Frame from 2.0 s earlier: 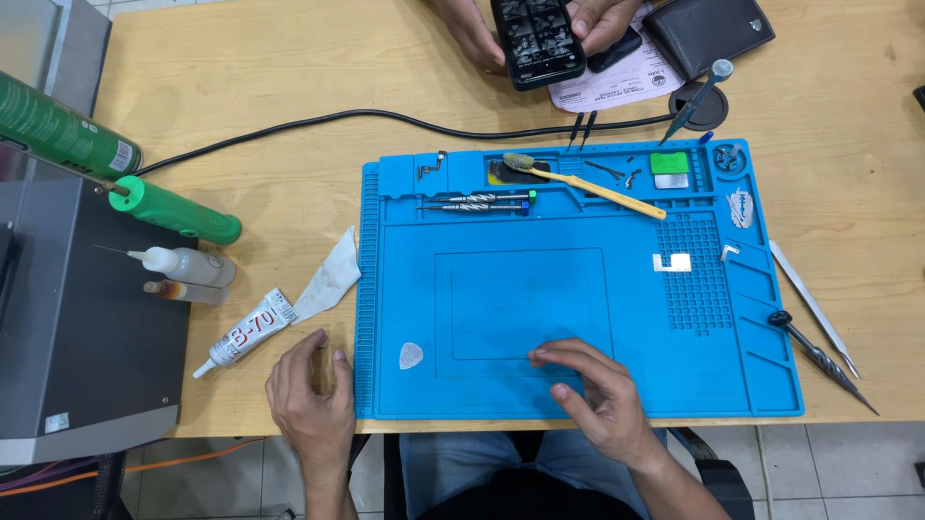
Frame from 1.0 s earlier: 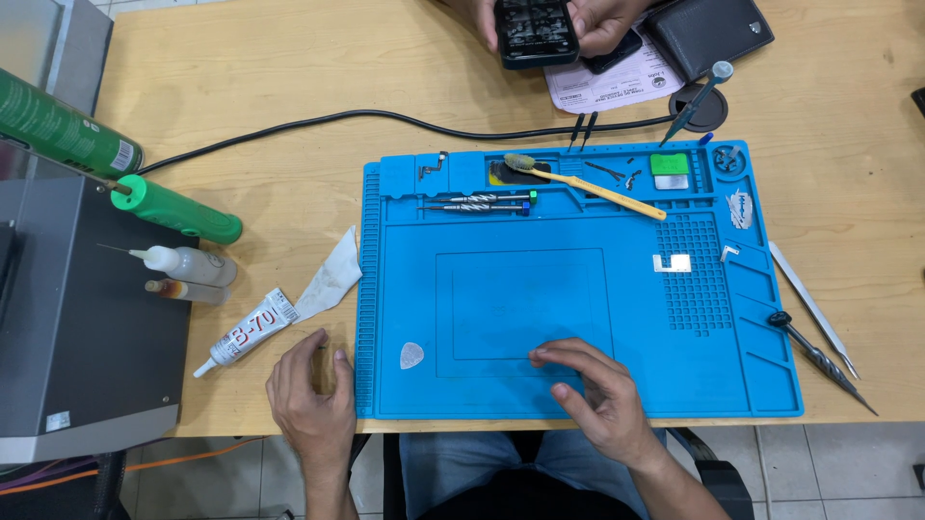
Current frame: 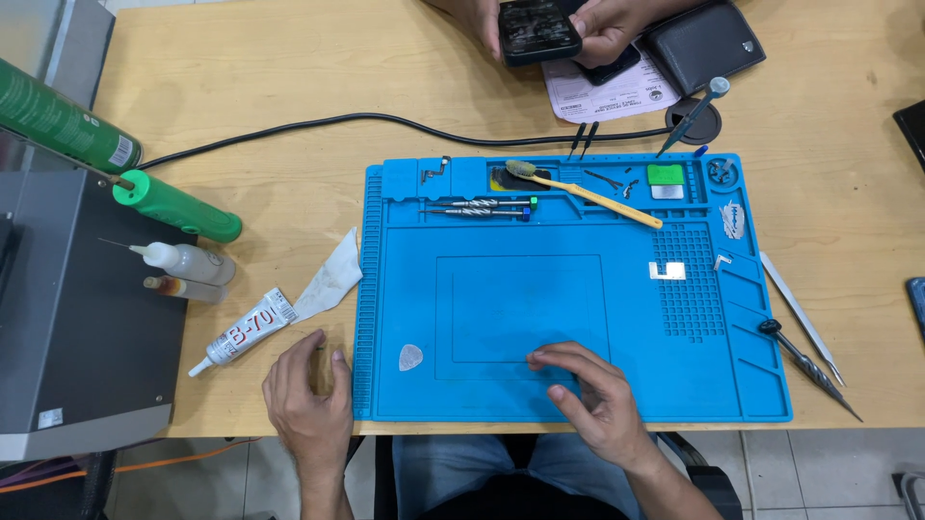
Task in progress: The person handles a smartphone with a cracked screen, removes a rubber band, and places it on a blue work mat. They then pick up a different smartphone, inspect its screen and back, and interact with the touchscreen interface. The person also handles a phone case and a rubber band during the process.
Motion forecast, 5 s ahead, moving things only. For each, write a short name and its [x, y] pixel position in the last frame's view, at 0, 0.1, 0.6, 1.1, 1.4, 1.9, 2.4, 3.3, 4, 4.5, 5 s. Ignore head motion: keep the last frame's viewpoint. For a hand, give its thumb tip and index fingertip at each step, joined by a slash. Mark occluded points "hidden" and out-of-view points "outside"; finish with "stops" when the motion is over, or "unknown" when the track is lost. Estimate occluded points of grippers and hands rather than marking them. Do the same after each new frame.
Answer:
smartphone in black case: [539, 26] [539, 26] [539, 26] [539, 26] [539, 26] [539, 26] [512, 110] [520, 290] [511, 305] stops
left hand: [336, 353]/[321, 335] [336, 353]/[320, 336] [335, 353]/[322, 337] [399, 370]/[396, 348] [410, 363]/[411, 348] [415, 353]/[417, 342] [410, 345]/[410, 331] [481, 335]/[478, 238] [479, 373]/[458, 329] [474, 370]/[460, 304] [513, 383]/[479, 327]
right hand: [549, 386]/[534, 357] [550, 386]/[534, 356] [551, 386]/[535, 357] [552, 383]/[536, 359] [549, 385]/[535, 356] [584, 312]/[572, 265] [567, 127]/[540, 114] [575, 241]/[541, 250] [538, 261]/[555, 238] [538, 270]/[551, 237] [550, 279]/[544, 245]

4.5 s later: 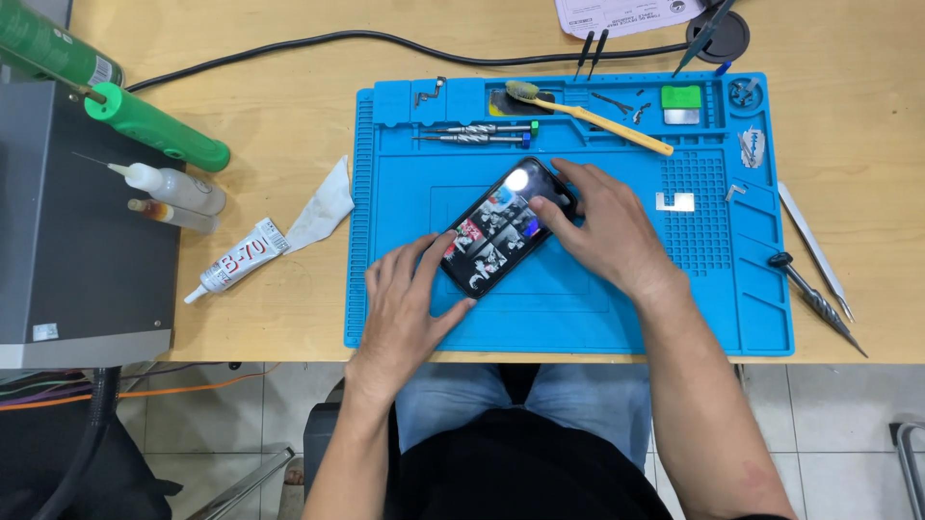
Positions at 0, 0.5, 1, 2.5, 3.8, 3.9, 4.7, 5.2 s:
left hand: [469, 303]/[454, 235] [507, 317]/[474, 259] [503, 300]/[462, 253] [502, 306]/[478, 245] stops
right hand: [535, 197]/[552, 165] [548, 207]/[543, 172] [563, 236]/[560, 204] [546, 251]/[540, 214] [527, 275]/[514, 246] [527, 274]/[515, 245] [520, 278]/[518, 239] [515, 284]/[513, 235]

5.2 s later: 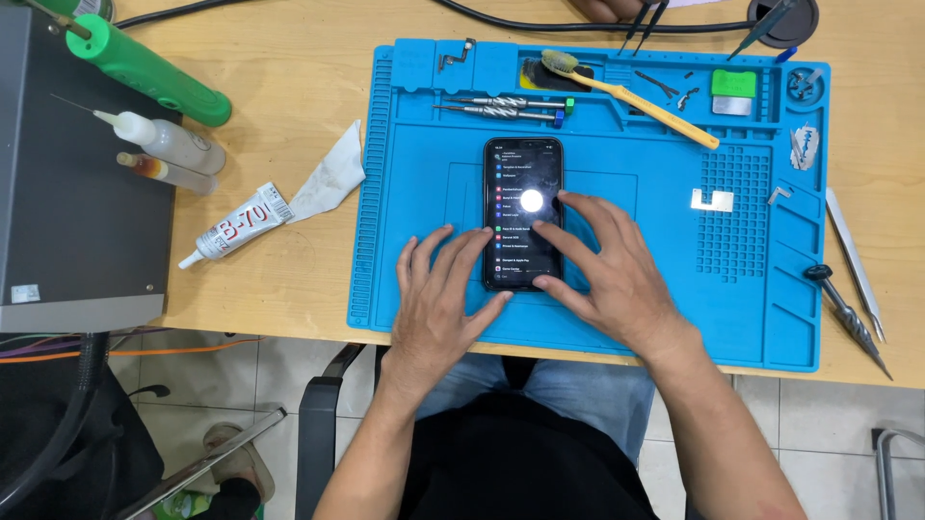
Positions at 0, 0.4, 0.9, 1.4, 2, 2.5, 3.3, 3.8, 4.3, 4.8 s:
right hand: [531, 275]/[534, 223] [549, 262]/[556, 207] [558, 256]/[562, 207] [565, 250]/[562, 209] [536, 284]/[524, 266] [531, 290]/[523, 274] [539, 279]/[543, 220] [528, 287]/[536, 216] [537, 277]/[540, 229] [524, 279]/[530, 230]

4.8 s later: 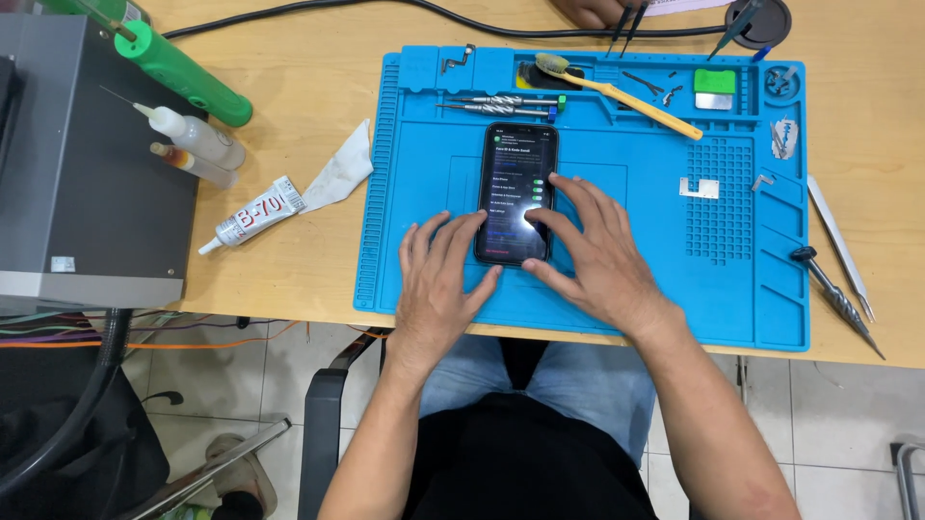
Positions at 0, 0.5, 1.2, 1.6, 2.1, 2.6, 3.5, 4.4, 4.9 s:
left hand: [496, 268]/[486, 213] [496, 270]/[486, 214] [498, 273]/[505, 232] [497, 276]/[488, 219] [495, 274]/[490, 219] [515, 273]/[492, 180] [516, 272]/[487, 173] [513, 273]/[494, 197] [512, 274]/[489, 191]
right hand: [521, 261]/[526, 215] [522, 261]/[530, 207] [540, 245]/[545, 196] [530, 268]/[528, 222] [532, 246]/[532, 203] [559, 211]/[584, 137] [558, 215]/[577, 140] [548, 222]/[575, 145] [546, 223]/[571, 147]

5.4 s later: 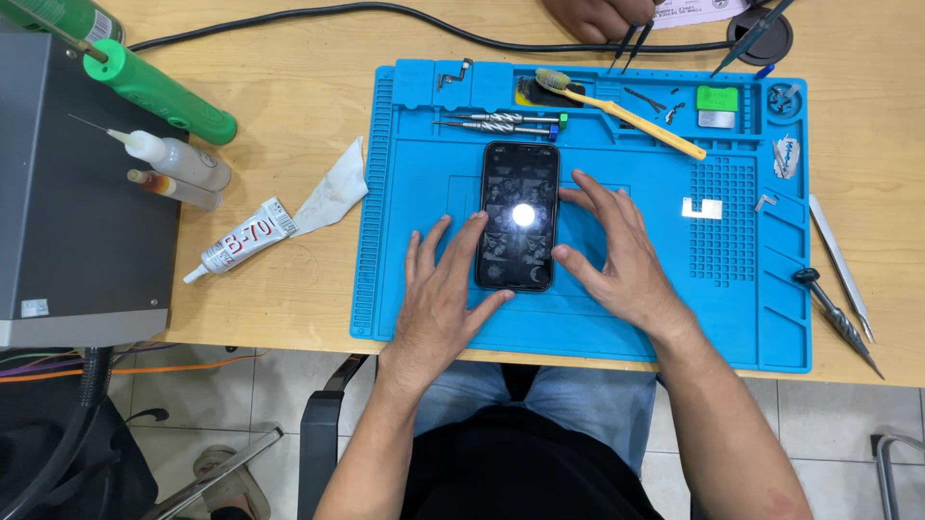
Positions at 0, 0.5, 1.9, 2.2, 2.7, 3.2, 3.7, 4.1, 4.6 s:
smartphone in black case: [517, 217] [517, 217] [562, 247] [617, 223] [616, 235] [600, 233] [602, 228] [601, 229] [585, 238]
left hand: [513, 294]/[488, 214] [513, 295]/[487, 211] [519, 206]/[517, 157] [520, 233]/[520, 201] [527, 258]/[510, 234] [520, 252]/[495, 231] [508, 248]/[483, 242] [510, 248]/[486, 242] [534, 256]/[519, 227]
right hand: [551, 250]/[573, 172] [555, 246]/[568, 174] [564, 247]/[539, 223] [599, 235]/[597, 237] [593, 239]/[596, 247] [577, 241]/[580, 239] [588, 233]/[600, 220] [589, 235]/[600, 224] [565, 248]/[574, 244]

